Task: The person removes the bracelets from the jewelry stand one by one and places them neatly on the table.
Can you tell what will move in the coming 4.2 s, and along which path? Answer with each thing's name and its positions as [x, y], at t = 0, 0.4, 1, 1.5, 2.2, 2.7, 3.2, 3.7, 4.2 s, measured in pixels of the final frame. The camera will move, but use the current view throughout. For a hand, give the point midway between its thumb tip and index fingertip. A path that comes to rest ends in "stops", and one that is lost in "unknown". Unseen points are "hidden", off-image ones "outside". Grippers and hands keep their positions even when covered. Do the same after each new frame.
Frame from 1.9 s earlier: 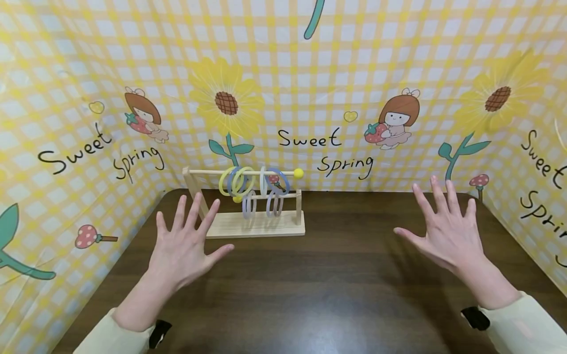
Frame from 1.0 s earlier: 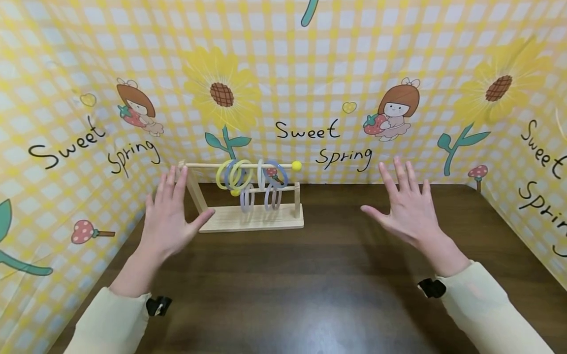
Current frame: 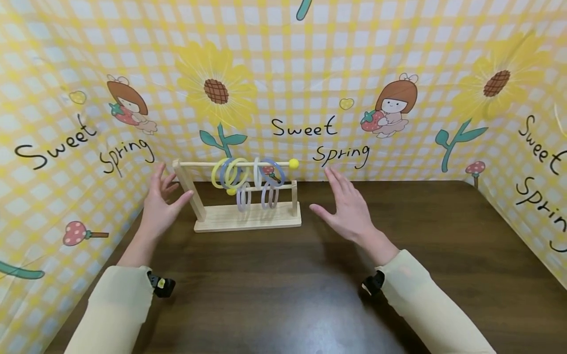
blue bracelet: [273, 172] [273, 172] [273, 172] [273, 172] [273, 172] [275, 171] [284, 168] [302, 166] [320, 161]
right hand: [308, 186] [293, 187] [279, 182] [273, 178] [268, 180] [270, 176] [279, 175] [296, 173] [318, 165]

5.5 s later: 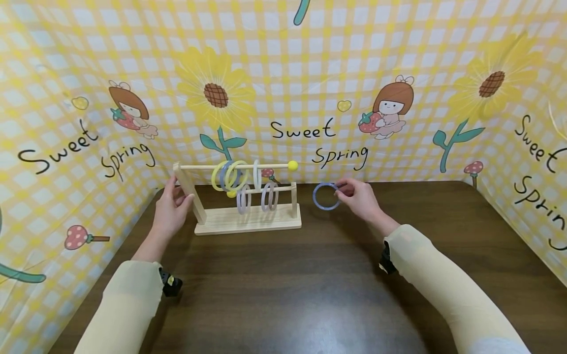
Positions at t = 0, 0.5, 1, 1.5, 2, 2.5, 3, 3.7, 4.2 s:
blue bracelet: [326, 197] [323, 209] [324, 212] stops
right hand: [324, 190] [320, 200] [320, 204] [319, 208] [320, 206] [315, 197] [291, 195] [253, 187] [247, 183]

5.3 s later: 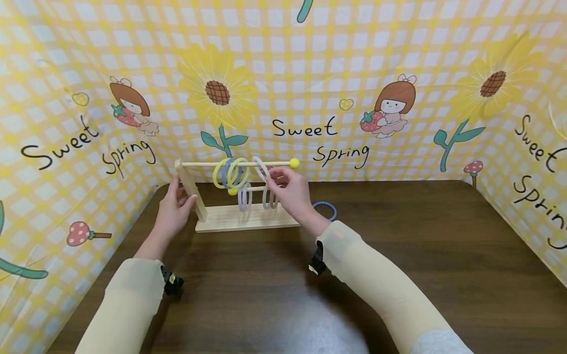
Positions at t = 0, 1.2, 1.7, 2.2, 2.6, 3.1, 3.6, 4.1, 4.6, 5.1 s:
white bracelet: [262, 170] [298, 163] [318, 160] [335, 165] [345, 176] [347, 188] [352, 200] [353, 205] [350, 209] [351, 212]
right hand: [258, 177] [295, 170] [318, 164] [335, 164] [342, 171] [344, 180] [347, 189] [346, 195] [346, 200] [345, 205]

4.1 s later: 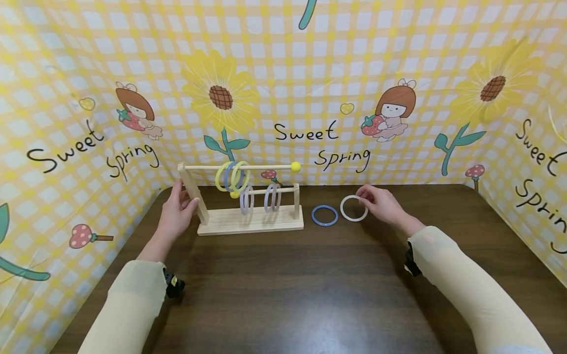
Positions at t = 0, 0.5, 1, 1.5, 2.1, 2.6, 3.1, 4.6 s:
right hand: [348, 198] [347, 204] [347, 208] [347, 208] [336, 192] [297, 196] [250, 196] [235, 187]

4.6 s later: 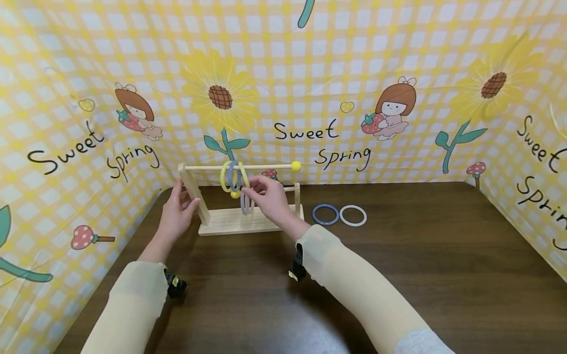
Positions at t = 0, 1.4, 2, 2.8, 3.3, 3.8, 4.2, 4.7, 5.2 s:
yellow bracelet: [244, 176] [271, 170] [293, 167] [325, 166] [347, 181] [365, 189] [374, 194] [382, 202] [383, 210]
right hand: [235, 187] [262, 180] [282, 177] [317, 176] [346, 177] [363, 183] [370, 184] [376, 191] [375, 199]

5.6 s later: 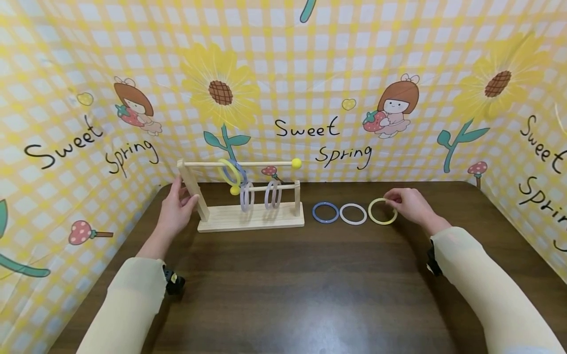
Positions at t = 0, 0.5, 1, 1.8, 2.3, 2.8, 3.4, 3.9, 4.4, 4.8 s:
right hand: [374, 200] [373, 203] [369, 205] [364, 192] [333, 183] [296, 181] [253, 183] [241, 182] [235, 180] [235, 182]

